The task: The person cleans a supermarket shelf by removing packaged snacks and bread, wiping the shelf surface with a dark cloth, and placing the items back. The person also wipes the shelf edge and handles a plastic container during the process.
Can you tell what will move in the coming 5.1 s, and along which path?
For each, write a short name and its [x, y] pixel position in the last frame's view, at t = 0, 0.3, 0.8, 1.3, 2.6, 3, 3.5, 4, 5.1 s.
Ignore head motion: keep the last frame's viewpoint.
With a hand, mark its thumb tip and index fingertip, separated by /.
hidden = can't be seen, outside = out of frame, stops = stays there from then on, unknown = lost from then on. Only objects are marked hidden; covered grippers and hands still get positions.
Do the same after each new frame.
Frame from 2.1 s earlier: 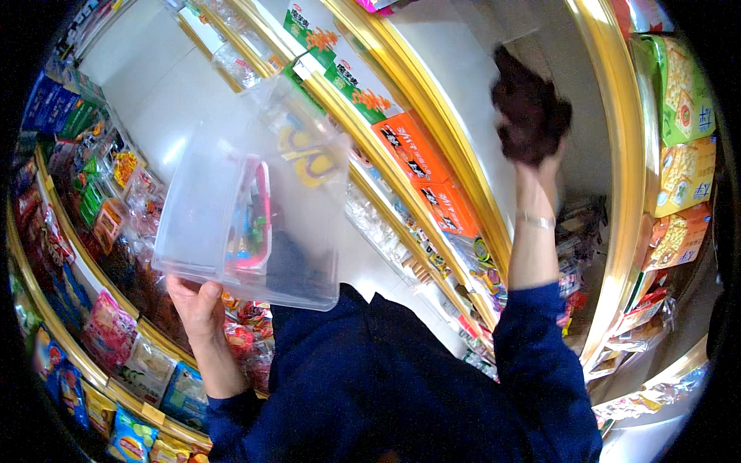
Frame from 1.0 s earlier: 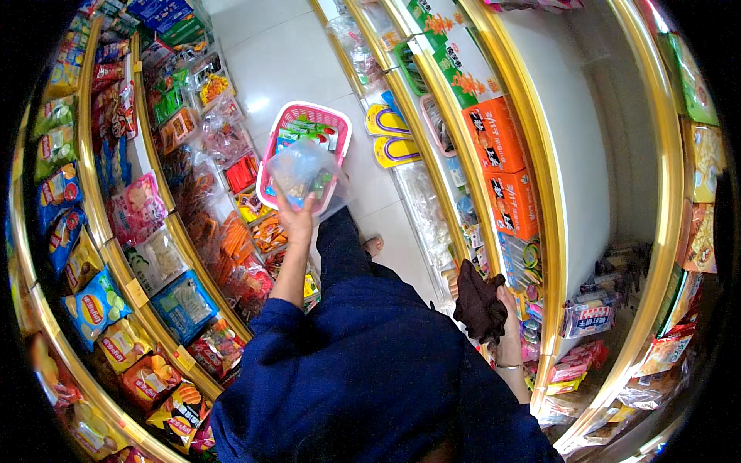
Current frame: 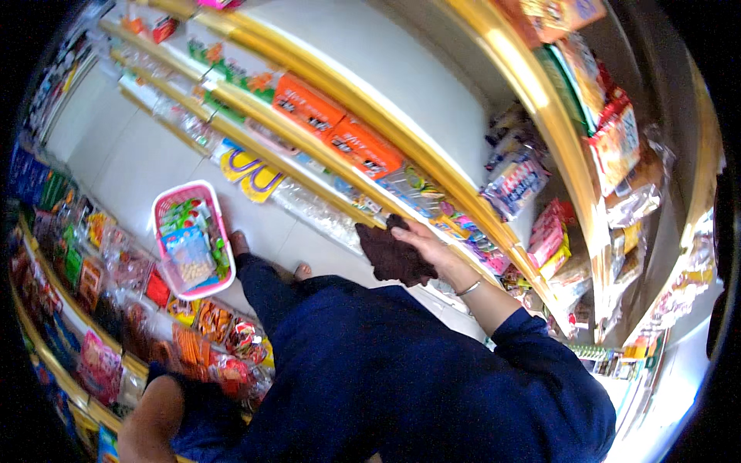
dark brown cloth: [394, 252] [404, 260] [437, 239] [445, 157] [502, 111] [434, 27] [507, 71] outside [478, 21]
left hand: outside outside outside [276, 280]/[279, 265] [284, 283]/[280, 278] [283, 287]/[282, 275] [290, 286]/[288, 275] [289, 290]/[285, 277] [283, 292]/[281, 279]
right hand: [395, 228]/[385, 226] [409, 238]/[395, 230] [462, 221]/[441, 205] [466, 153]/[461, 133] [511, 101]/[527, 104] [419, 13]/[456, 21] [496, 64]/[506, 65] outside [481, 11]/outside

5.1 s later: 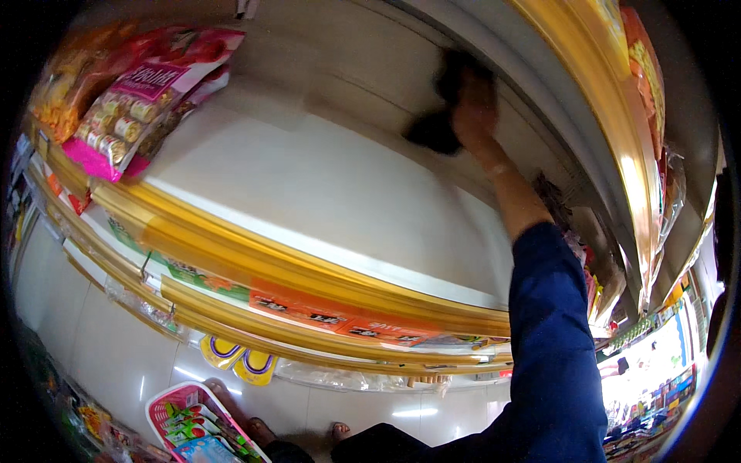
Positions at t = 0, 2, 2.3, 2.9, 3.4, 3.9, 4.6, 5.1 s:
dark brown cloth: [454, 102] [333, 33] [304, 21] [455, 103] [468, 177] [435, 139] [417, 125] [413, 127]
left hand: outside outside/[336, 458] outside/[335, 458] outside outside/[320, 458] [325, 459]/[316, 446] [309, 100]/[312, 46] [303, 82]/[304, 48]
right hand: [454, 87]/[455, 60] [335, 7]/outside [300, 0]/outside [473, 79]/[442, 53] [473, 164]/[462, 141] [442, 125]/[435, 102] [413, 152]/[400, 141] [429, 123]/[424, 110]

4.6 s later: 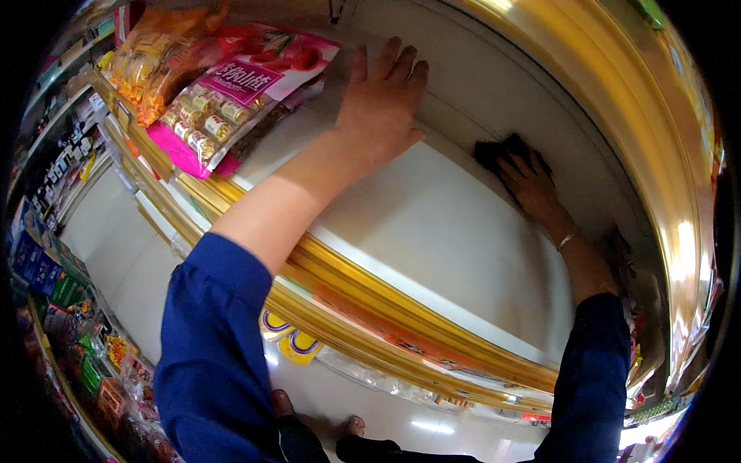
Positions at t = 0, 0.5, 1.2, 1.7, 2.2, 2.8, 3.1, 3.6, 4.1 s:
dark brown cloth: [509, 160] [506, 162] [403, 57] [472, 118] [430, 104] [412, 105] [379, 124] [425, 126] [375, 127]
clear plastic container: [353, 98] [365, 99] [361, 91] [371, 82] [385, 64] [387, 58] [386, 68] [388, 57] [395, 49]
left hand: [409, 124]/[414, 71] [405, 104]/[407, 71] [403, 102]/[399, 69] [400, 77]/[389, 40] [379, 55]/[376, 12] [362, 38]/outside [364, 34]/outside [362, 35]/[329, 14] [371, 28]/[332, 3]
right hand: [502, 187]/[492, 172] [521, 161]/[518, 145] [381, 45]/[377, 43] [484, 134]/[477, 118] [392, 76]/[384, 58] [418, 112]/[413, 97] [330, 82]/[325, 64] [418, 127]/[410, 112] [326, 101]/[320, 69]

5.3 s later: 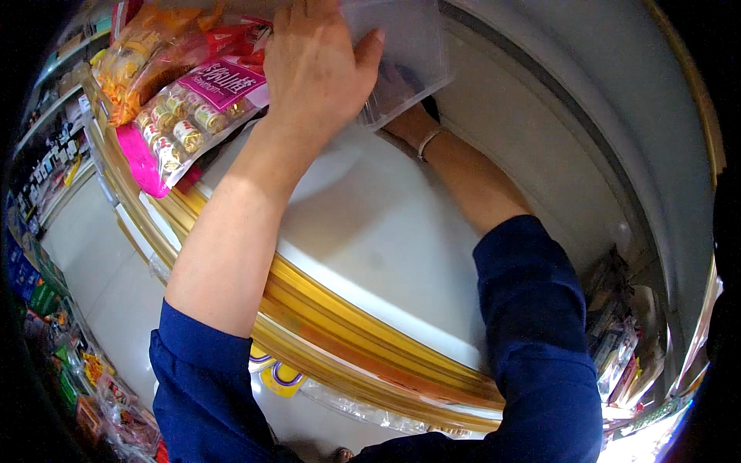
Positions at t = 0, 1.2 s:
dark brown cloth: [411, 95] [532, 197]
right hand: [365, 97]/[357, 76] [531, 204]/[525, 188]

